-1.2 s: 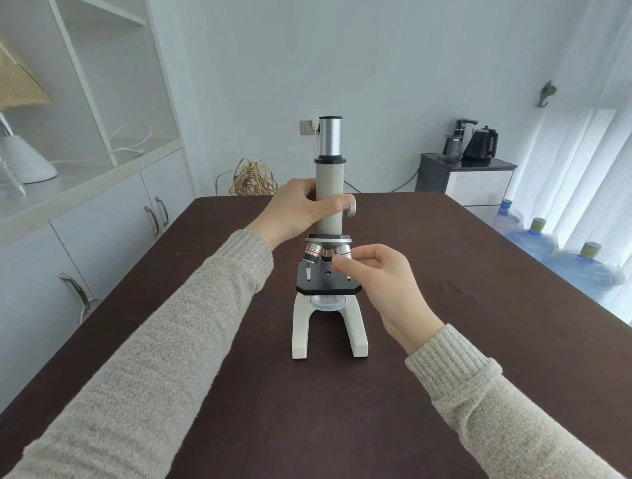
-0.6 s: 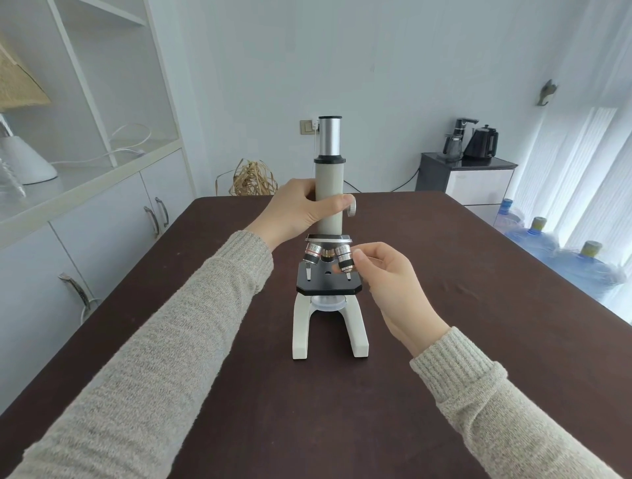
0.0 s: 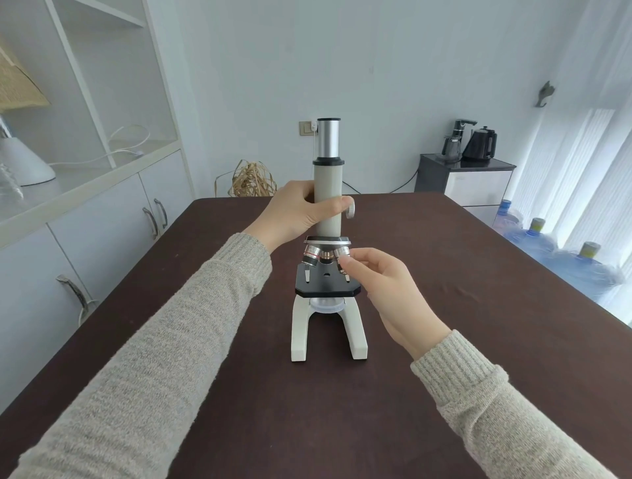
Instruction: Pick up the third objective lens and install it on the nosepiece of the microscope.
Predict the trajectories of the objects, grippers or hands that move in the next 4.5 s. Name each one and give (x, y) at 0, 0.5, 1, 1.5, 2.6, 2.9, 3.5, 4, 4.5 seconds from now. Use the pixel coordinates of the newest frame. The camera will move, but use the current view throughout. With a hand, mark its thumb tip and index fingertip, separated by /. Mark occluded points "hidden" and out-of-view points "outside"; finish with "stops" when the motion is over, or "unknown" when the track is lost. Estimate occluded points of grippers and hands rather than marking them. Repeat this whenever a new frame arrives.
right hand: (342, 255)/(337, 257) (353, 240)/(344, 257) (344, 254)/(335, 257) (344, 242)/(343, 256) (330, 261)/(343, 258) (344, 258)/(338, 259) (335, 251)/(343, 254) (345, 253)/(339, 260) (334, 254)/(346, 253)

